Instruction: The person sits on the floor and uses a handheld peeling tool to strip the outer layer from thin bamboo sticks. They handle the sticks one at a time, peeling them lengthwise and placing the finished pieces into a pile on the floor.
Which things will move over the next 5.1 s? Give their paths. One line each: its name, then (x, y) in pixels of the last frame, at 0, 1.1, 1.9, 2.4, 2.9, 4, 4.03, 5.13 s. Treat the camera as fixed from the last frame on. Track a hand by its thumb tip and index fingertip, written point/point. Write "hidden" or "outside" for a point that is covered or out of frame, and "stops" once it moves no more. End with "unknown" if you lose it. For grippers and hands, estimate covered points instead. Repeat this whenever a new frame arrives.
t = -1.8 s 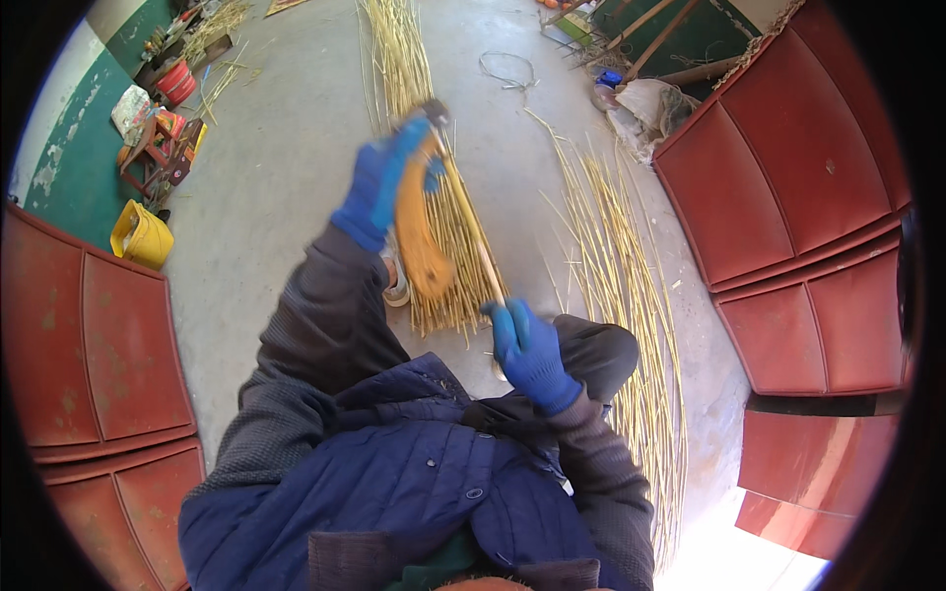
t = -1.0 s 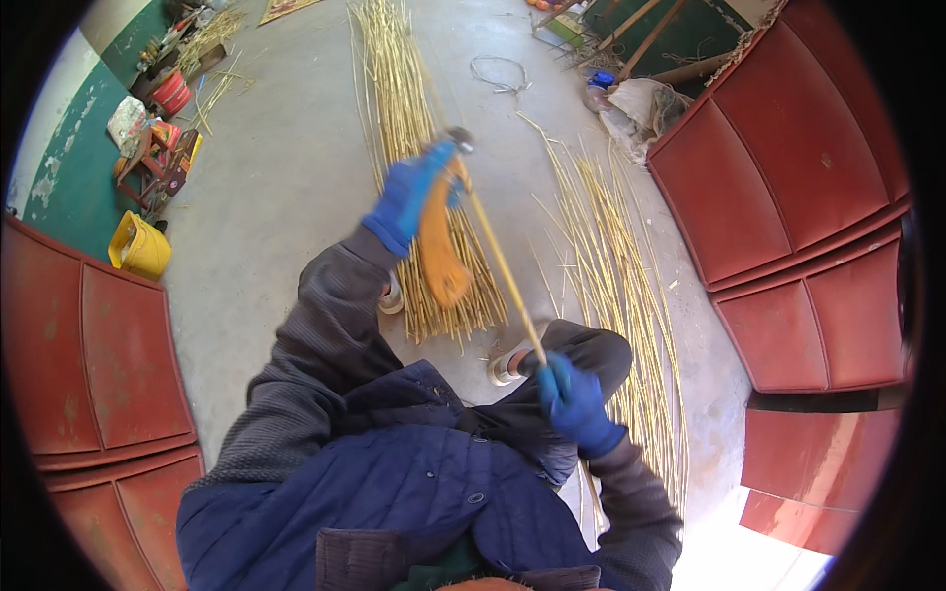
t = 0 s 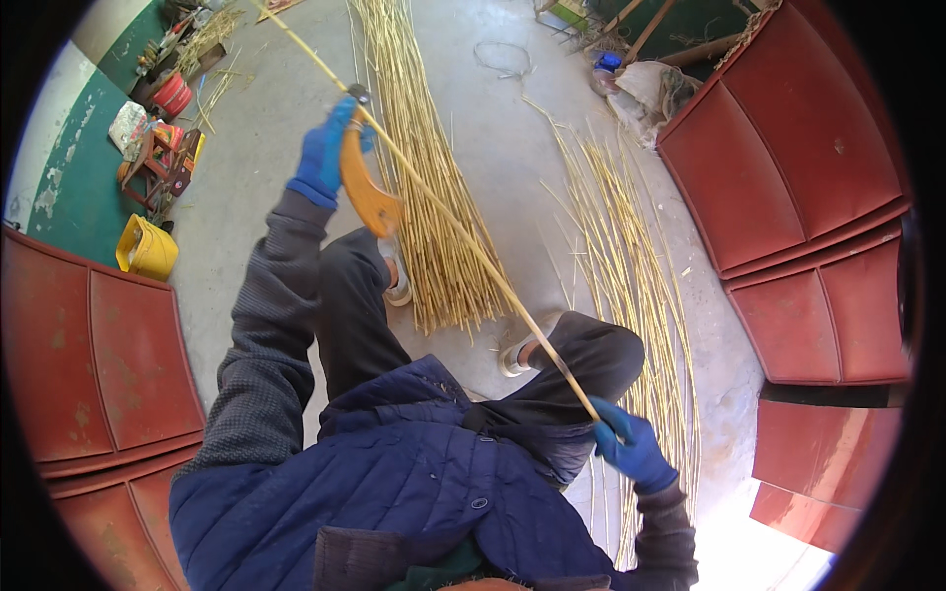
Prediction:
peeling tool with curved wooden handle: (355, 163) (394, 216) (413, 213) (430, 230) (440, 228) (387, 209) (387, 211) (395, 217)
thin bamboo stick: (455, 225) (497, 301) (626, 313) (624, 335) hidden hidden hidden hidden
thin bamboo stick: hidden hidden hidden hidden hidden (485, 191) (485, 185) (744, 230)
left hand: (352, 106)/(364, 109) (388, 159)/(403, 160) (439, 170)/(447, 176) (469, 199)/(465, 193) (467, 178)/(471, 196) (403, 163)/(416, 192) (404, 164)/(418, 191) (402, 156)/(419, 170)
right hand: (595, 420)/(590, 397) (555, 407)/(557, 391) (658, 387)/(656, 392) (635, 363)/(633, 368) (645, 278)/(661, 270) (518, 257)/(521, 261) (519, 251)/(520, 257) (808, 526)/(809, 529)

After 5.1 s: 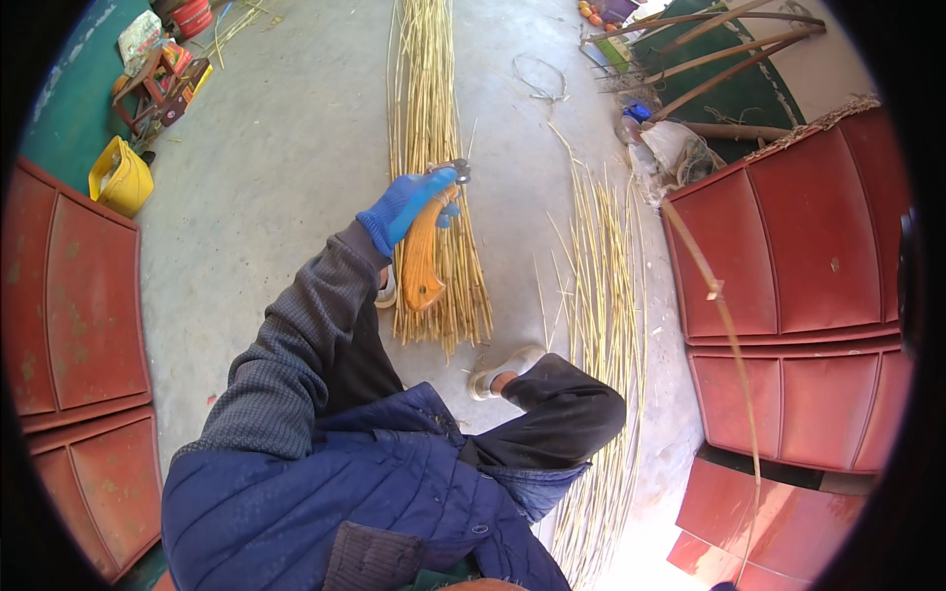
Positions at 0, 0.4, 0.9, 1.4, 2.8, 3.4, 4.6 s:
peeling tool with curved wooden handle: (423, 232) (428, 243) (425, 414) (413, 402) (428, 372) (454, 298) (481, 230)
thin bamboo stick: (724, 310) (708, 284) (578, 236) (539, 226) (593, 217) (584, 169) (547, 276)
left hand: (454, 171)/(458, 185) (468, 188)/(468, 201) (466, 421)/(460, 402) (454, 408)/(444, 379) (448, 383)/(436, 354) (514, 277)/(501, 255) (513, 160)/(511, 163)
right hand: (731, 579)/(732, 582) (672, 522)/(669, 521) (574, 286)/(546, 286) (525, 240)/(507, 230) (596, 210)/(549, 204) (650, 165)/(616, 124) (559, 385)/(563, 371)

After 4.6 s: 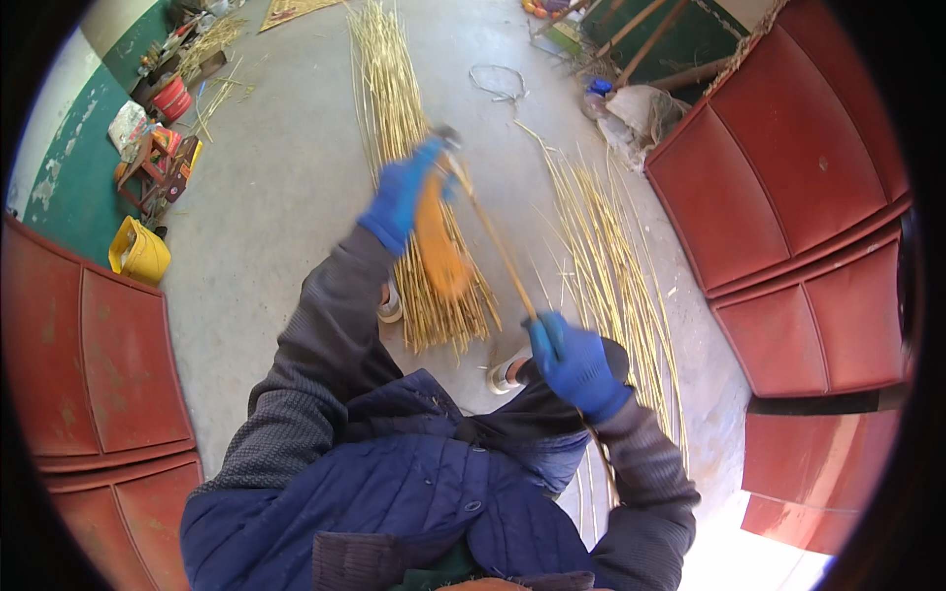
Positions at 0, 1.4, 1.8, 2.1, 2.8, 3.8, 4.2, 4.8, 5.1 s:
peeling tool with curved wooden handle: (430, 216) (441, 278) (294, 166) (283, 169) (409, 252) (389, 226) (381, 226) (386, 240) (397, 309)
thin bamboo stick: (495, 239) (509, 296) (469, 326) (572, 312) (612, 362) hidden hidden hidden hidden
left hand: (436, 149)/(444, 154) (463, 215)/(469, 225) (288, 124)/(297, 123) (278, 126)/(289, 128) (447, 218)/(447, 218) (397, 179)/(411, 200) (392, 190)/(400, 217) (398, 183)/(408, 201) (437, 270)/(446, 266)
right hand: (535, 340)/(536, 325) (540, 363)/(539, 348) (635, 500)/(635, 497) (679, 478)/(679, 473) (622, 393)/(621, 397) (474, 292)/(484, 296) (454, 306)/(463, 307) (497, 251)/(492, 263) (497, 225)/(486, 236)

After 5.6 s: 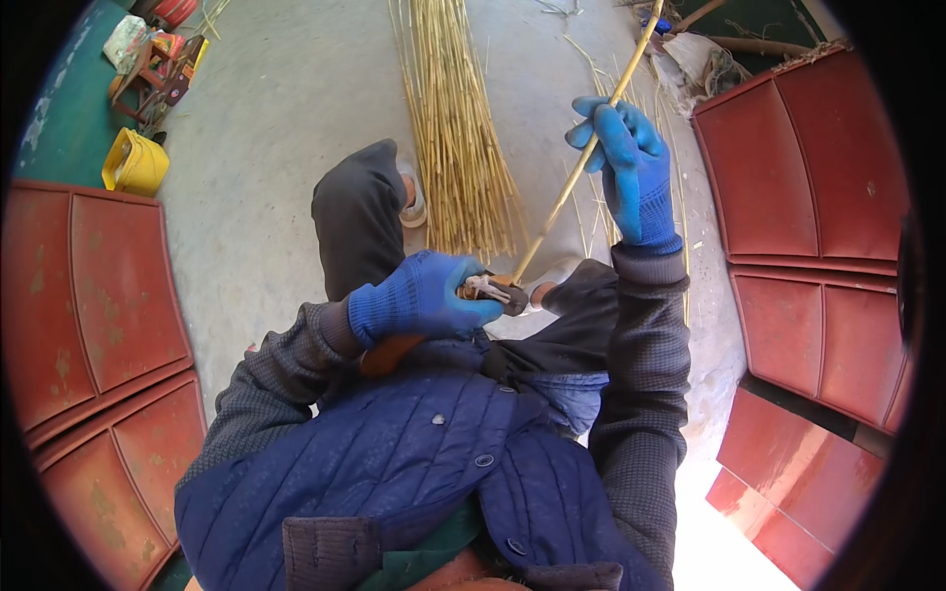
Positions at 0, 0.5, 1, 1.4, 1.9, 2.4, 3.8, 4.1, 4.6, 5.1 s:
peeling tool with curved wooden handle: (439, 310) (430, 283) (446, 222) (413, 68) (477, 141) (353, 85) (168, 60) (295, 80) (403, 131) (444, 161)
thin bamboo stick: (609, 111) (561, 142) (551, 100) (483, 94) (543, 176) (475, 154) (613, 260) (688, 309) (670, 355) hidden
left hand: (487, 313)/(477, 287) (479, 275)/(468, 252) (502, 196)/(491, 178) outside (497, 59)/(501, 73) (356, 19)/(368, 29) (158, 24)/(169, 23) (305, 26)/(322, 27) (447, 95)/(444, 100) (483, 138)/(479, 134)
right hand: (605, 115)/(580, 111) (542, 183)/(513, 175) (554, 199)/(539, 160) (549, 309)/(553, 296) (552, 231)/(545, 206) (608, 366)/(611, 334) (698, 463)/(701, 457) (684, 422)/(679, 426) (663, 431)/(664, 431) (655, 357)/(655, 359)

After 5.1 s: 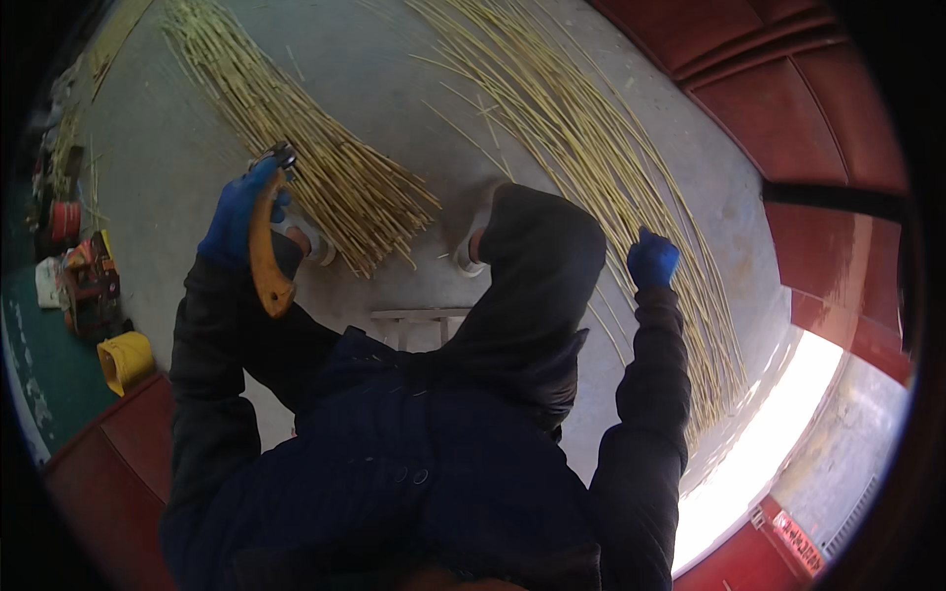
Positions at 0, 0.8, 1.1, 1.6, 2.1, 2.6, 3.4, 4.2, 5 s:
peeling tool with curved wooden handle: (262, 229) (177, 234) (174, 236) (183, 238) (200, 238) (238, 241) (338, 376) (312, 354) (217, 232)
thin bamboo stick: hidden hidden (321, 108) (358, 105) (321, 97) (375, 67) (365, 112) (332, 167) (260, 187)
left hand: (270, 186)/(279, 174) (156, 204)/(193, 206) (152, 230)/(186, 232) (172, 215)/(197, 223) (182, 185)/(206, 183) (228, 178)/(248, 168) (373, 369)/(359, 335) (341, 325)/(323, 301) (168, 177)/(198, 161)
right hand: (638, 239)/(640, 240) (352, 142)/(350, 129) (331, 136)/(334, 123) (435, 180)/(439, 181) (355, 116)/(358, 133) (414, 180)/(419, 197) (353, 151)/(350, 149) (350, 272)/(348, 253) (487, 367)/(475, 363)

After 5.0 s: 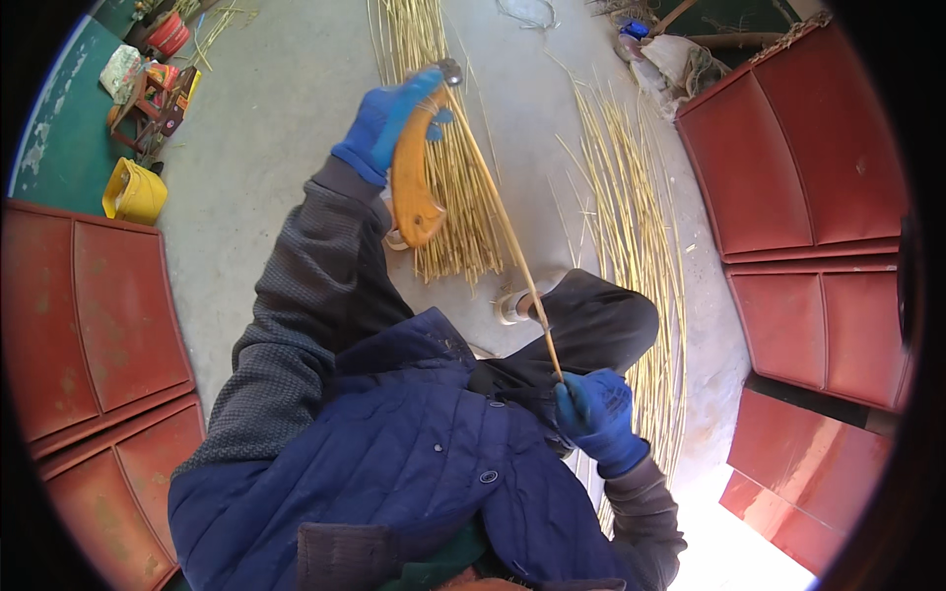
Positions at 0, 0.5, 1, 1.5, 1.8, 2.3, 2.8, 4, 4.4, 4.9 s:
peeling tool with curved wooden handle: (411, 155) (470, 218) (330, 139) (335, 167) (287, 152) (269, 177) (400, 197) (423, 156) (401, 153) (403, 152)
thin bamboo stick: (476, 155) (523, 210) (445, 231) (457, 234) (473, 260) (583, 256) (651, 307) hidden hidden hidden
thin bamboo stick: (475, 89) (475, 89) (475, 89) (475, 89) (475, 89) (475, 89) (475, 89) (475, 89) (483, 93) (490, 75)
left hand: (424, 81)/(436, 93) (505, 145)/(506, 149) (321, 81)/(335, 84) (326, 95)/(343, 102) (272, 108)/(286, 104) (269, 117)/(285, 124) (440, 141)/(444, 151) (448, 121)/(445, 143) (408, 143)/(409, 158) (428, 132)/(427, 149)
right hand: (561, 388)/(560, 379) (528, 261)/(523, 248) (548, 390)/(544, 382) (541, 348)/(533, 322) (494, 297)/(489, 290) (626, 314)/(626, 292) (663, 340)/(665, 338) (583, 209)/(587, 204) (495, 175)/(505, 172) (526, 214)/(525, 214)

